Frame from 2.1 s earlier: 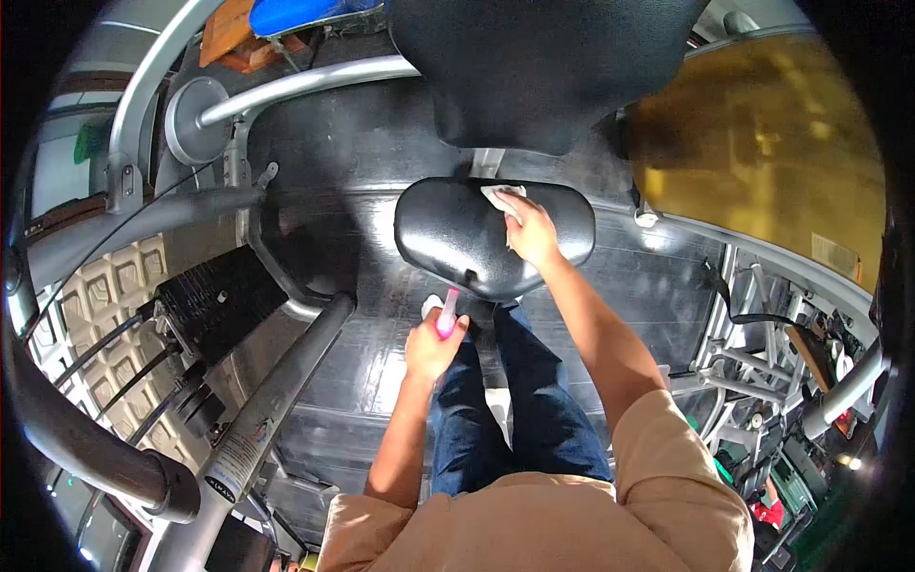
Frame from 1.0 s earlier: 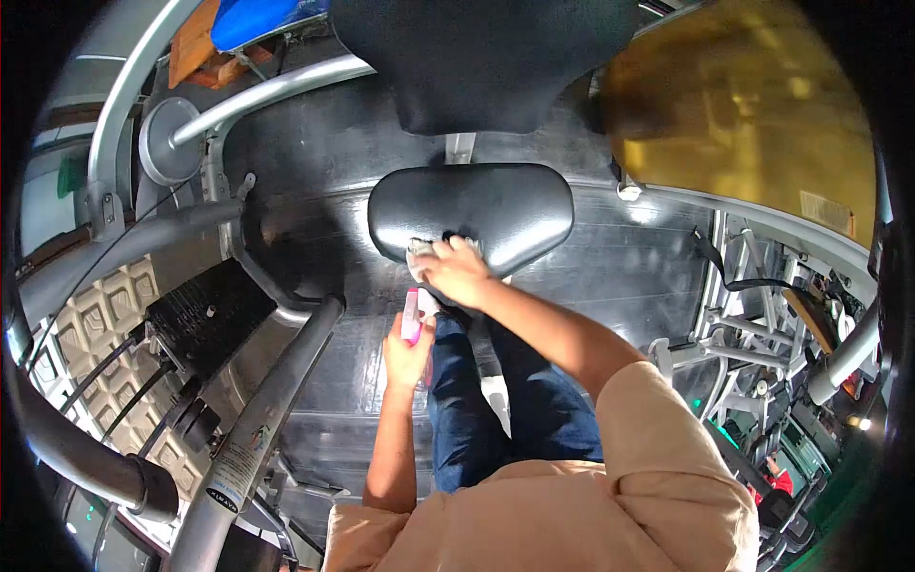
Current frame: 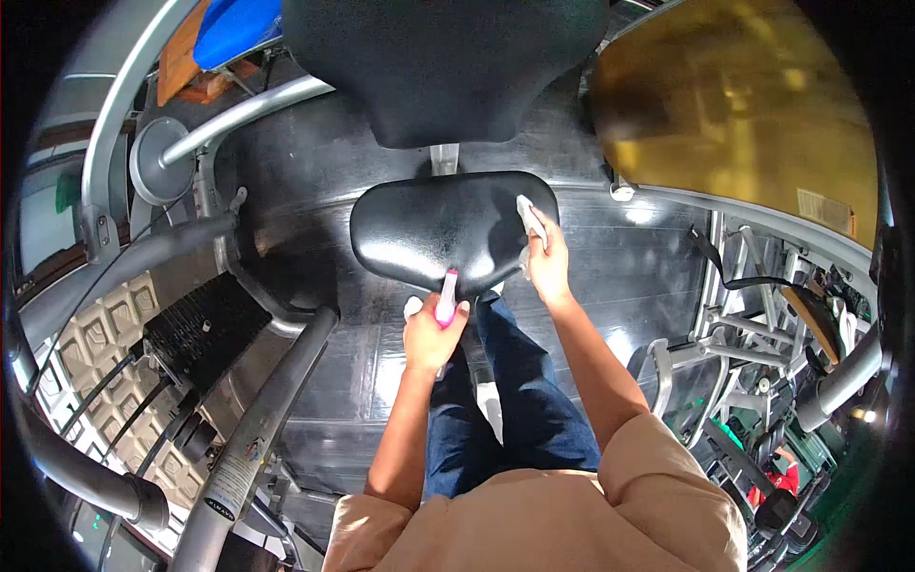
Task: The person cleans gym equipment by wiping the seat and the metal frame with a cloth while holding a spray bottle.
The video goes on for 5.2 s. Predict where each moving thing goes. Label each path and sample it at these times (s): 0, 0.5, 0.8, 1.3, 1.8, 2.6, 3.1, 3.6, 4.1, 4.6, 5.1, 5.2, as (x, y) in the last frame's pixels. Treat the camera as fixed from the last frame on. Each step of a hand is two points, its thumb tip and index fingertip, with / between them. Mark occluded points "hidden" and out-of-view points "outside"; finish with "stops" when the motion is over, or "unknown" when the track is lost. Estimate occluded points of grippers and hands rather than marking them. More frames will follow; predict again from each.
white cleaning cloth: (530, 219) (440, 267) (471, 210) (437, 194) (534, 179) (464, 260) (465, 286) (433, 288) (493, 320) (519, 259) (507, 271) (477, 310)
clear spray bottle with pink nozzle: (445, 307) (426, 319) (420, 322) (424, 320) (430, 330) (412, 348) (408, 354) (413, 348) (456, 325) (463, 325) (449, 321) (454, 320)
left hand: (466, 303)/(447, 308) (448, 313)/(434, 310) (443, 315)/(430, 312) (445, 314)/(431, 310) (451, 326)/(438, 324) (434, 343)/(421, 340) (429, 347)/(420, 343) (436, 345)/(425, 340) (478, 323)/(460, 324) (486, 325)/(465, 316) (473, 317)/(457, 312) (476, 317)/(459, 313)
right hand: (533, 235)/(533, 210) (460, 293)/(441, 287) (477, 239)/(462, 226) (442, 222)/(424, 211) (551, 184)/(533, 175) (482, 289)/(460, 282) (487, 309)/(472, 304) (447, 313)/(429, 306) (507, 345)/(489, 325) (515, 286)/(522, 257) (497, 302)/(494, 280) (480, 338)/(471, 325)

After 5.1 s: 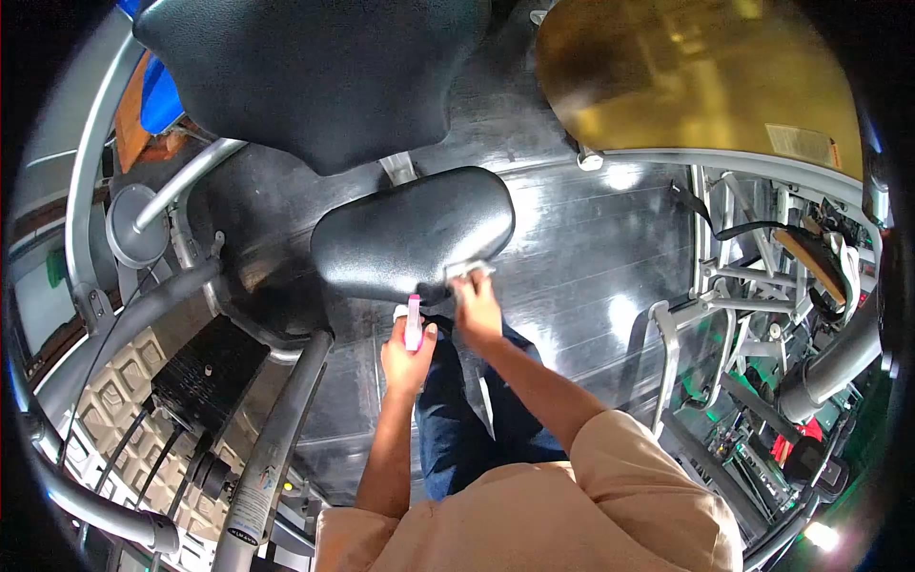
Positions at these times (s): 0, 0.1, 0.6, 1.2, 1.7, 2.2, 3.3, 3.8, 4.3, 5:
white cleaning cloth: (467, 270) (446, 313) (509, 263) (476, 197) (479, 214) (501, 291) (448, 267) (416, 200) (555, 286) (473, 292)
clear spray bottle with pink nozzle: (413, 332) (418, 331) (437, 319) (424, 336) (408, 343) (431, 320) (443, 308) (435, 321) (469, 307) (414, 348)
left hand: (435, 325)/(420, 321) (437, 324)/(422, 322) (455, 316)/(440, 316) (444, 329)/(428, 323) (428, 336)/(413, 329) (452, 318)/(435, 315) (467, 302)/(450, 299) (458, 315)/(442, 312) (483, 308)/(459, 304) (429, 346)/(415, 334)
right hand: (463, 303)/(455, 282) (454, 340)/(443, 329) (520, 281)/(514, 257) (494, 221)/(473, 212) (489, 238)/(472, 225) (513, 316)/(497, 303) (462, 300)/(437, 281) (423, 230)/(403, 213) (556, 306)/(550, 282) (465, 310)/(461, 296)

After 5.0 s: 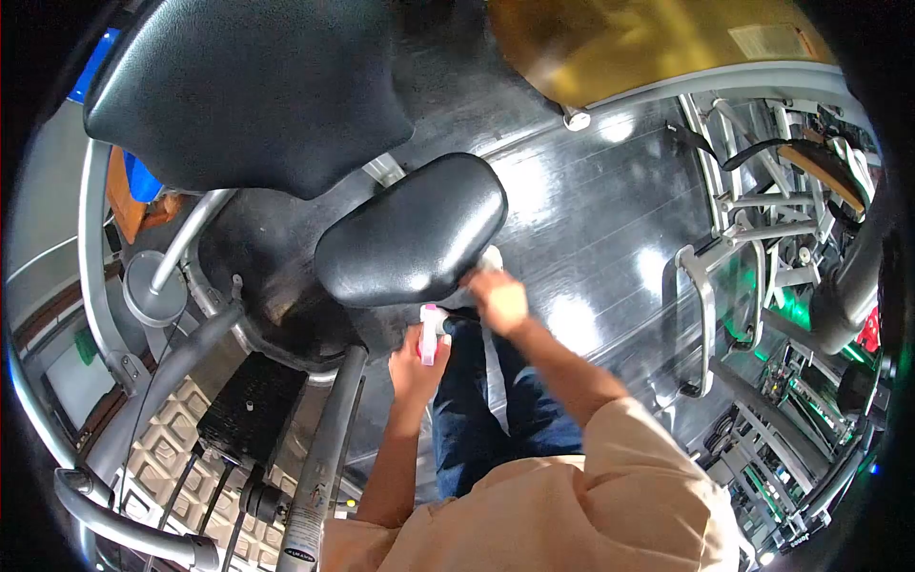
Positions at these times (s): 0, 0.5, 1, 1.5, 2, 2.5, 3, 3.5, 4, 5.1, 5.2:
white cleaning cloth: (480, 276) (448, 311) (457, 310) (513, 321) (467, 280) (452, 302) (495, 331) (379, 297) (384, 308) (313, 285) (314, 258)
clear spray bottle with pink nozzle: (429, 343) (426, 354) (422, 359) (456, 337) (444, 361) (449, 395) (438, 389) (432, 404) (435, 413) (422, 418) (422, 420)
left hand: (443, 338)/(427, 329) (444, 350)/(429, 343) (439, 354)/(424, 348) (467, 342)/(447, 331) (455, 355)/(435, 347) (460, 386)/(446, 381) (434, 373)/(426, 364) (421, 389)/(416, 381) (432, 402)/(410, 385) (420, 408)/(397, 393) (418, 411)/(395, 397)
right hand: (477, 296)/(469, 283) (454, 334)/(440, 311) (460, 305)/(461, 286) (519, 317)/(510, 302) (463, 294)/(468, 270) (457, 302)/(447, 280) (496, 330)/(483, 313) (400, 318)/(376, 305) (406, 322)/(402, 318) (338, 298)/(333, 296) (332, 271)/(314, 270)

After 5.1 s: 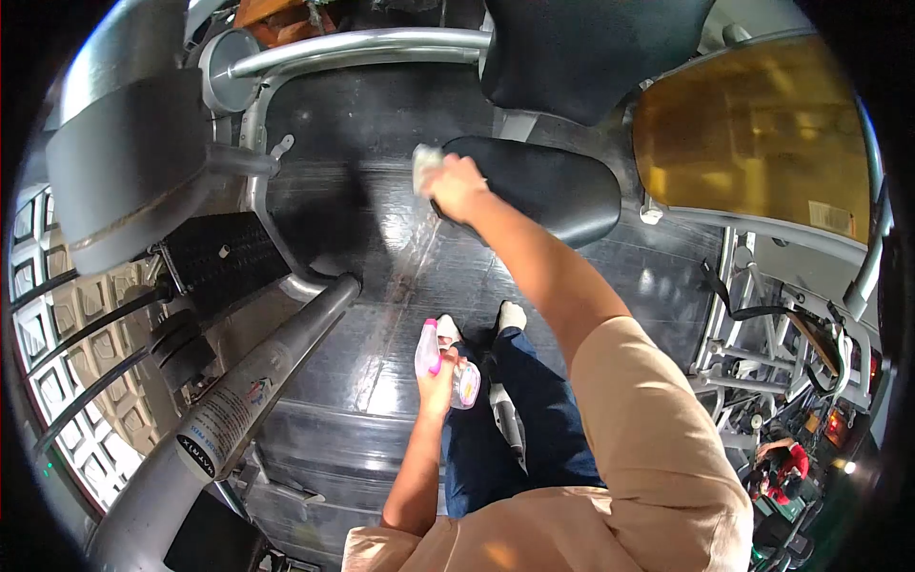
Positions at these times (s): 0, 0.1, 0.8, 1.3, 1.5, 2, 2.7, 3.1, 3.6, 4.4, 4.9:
white cleaning cloth: (426, 167) (452, 144) (530, 210) (577, 240) (626, 274) (794, 370) hidden hidden hidden hidden hidden
clear spray bottle with pink nozzle: (446, 365) (445, 366) (470, 362) (510, 353) (539, 368) (722, 467) hidden hidden hidden hidden hidden
left hand: (452, 352)/(431, 324) (450, 354)/(428, 326) (482, 347)/(467, 323) (526, 339)/(516, 322) (560, 349)/(541, 316) (764, 429)/(780, 333) unknown
right hand: (442, 194)/(433, 192) (459, 167)/(438, 155) (553, 241)/(525, 227) (583, 268)/(569, 244) (635, 271)/(631, 242) (805, 368)/(798, 342) unknown

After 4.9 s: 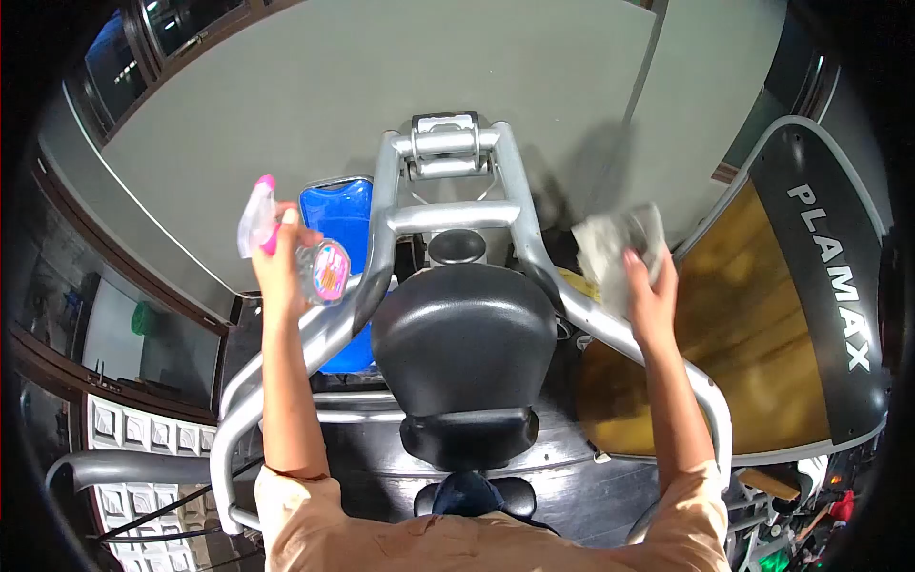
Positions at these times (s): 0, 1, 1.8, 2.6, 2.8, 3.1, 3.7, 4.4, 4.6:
white cleaning cloth: (619, 253) (495, 170) (502, 170) (510, 172) (513, 168) (507, 152) (508, 100) (502, 112) (501, 111)
clear spray bottle with pink nozzle: (296, 250) (351, 198) (350, 206) (357, 213) (356, 208) (359, 177) (400, 124) stops
left hand: (291, 211)/(288, 201) (375, 186)/(362, 185) (372, 195)/(358, 195) (378, 202)/(364, 200) (374, 201)/(363, 199) (383, 173)/(375, 172) (424, 121)/(402, 134) stops
right hand: (629, 251)/(629, 234) (508, 180)/(506, 159) (511, 172)/(510, 163) (519, 175)/(516, 167) (522, 169)/(520, 165) (516, 143)/(515, 139) (521, 86)/(515, 90) (507, 98)/(518, 97) (492, 104)/(509, 95)

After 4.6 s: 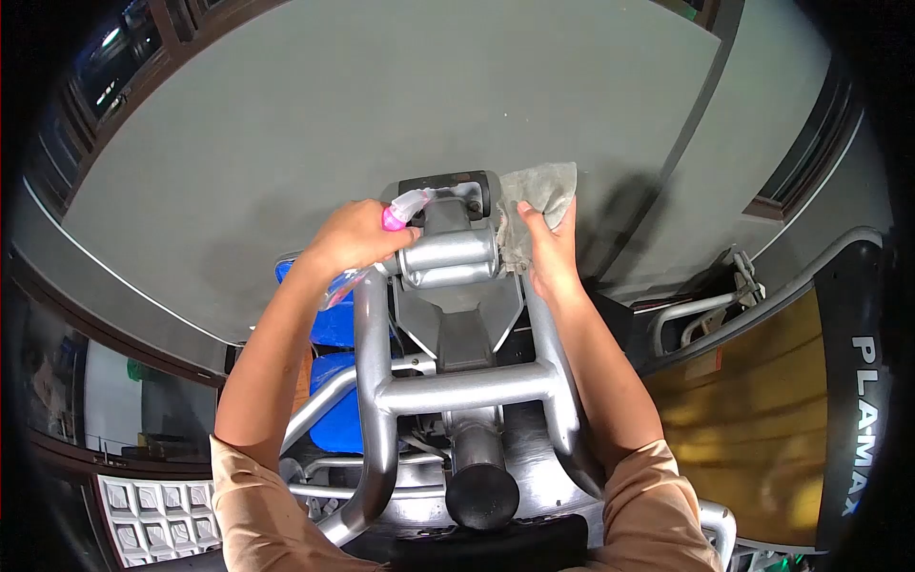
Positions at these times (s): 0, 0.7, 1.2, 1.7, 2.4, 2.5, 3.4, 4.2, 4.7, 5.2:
white cleaning cloth: (535, 209) (444, 217) (433, 215) (427, 214) (430, 213) (430, 209) (423, 204) (411, 215) (418, 203) (431, 207)
clear spray bottle with pink nozzle: (376, 242) (350, 278) (338, 265) (389, 287) stops
left hand: (414, 239)/(386, 250) (400, 260)/(388, 269) (359, 230)/(339, 198) (418, 275)/(390, 239) (406, 267)/(395, 253) stops
right hand: (522, 202)/(544, 177) (465, 228)/(452, 216) (463, 221)/(457, 218) (453, 213)/(443, 212) (453, 213)/(444, 209) (449, 207)/(442, 203) (448, 208)/(432, 205) (430, 215)/(409, 208) (434, 207)/(416, 203) (450, 210)/(427, 208)

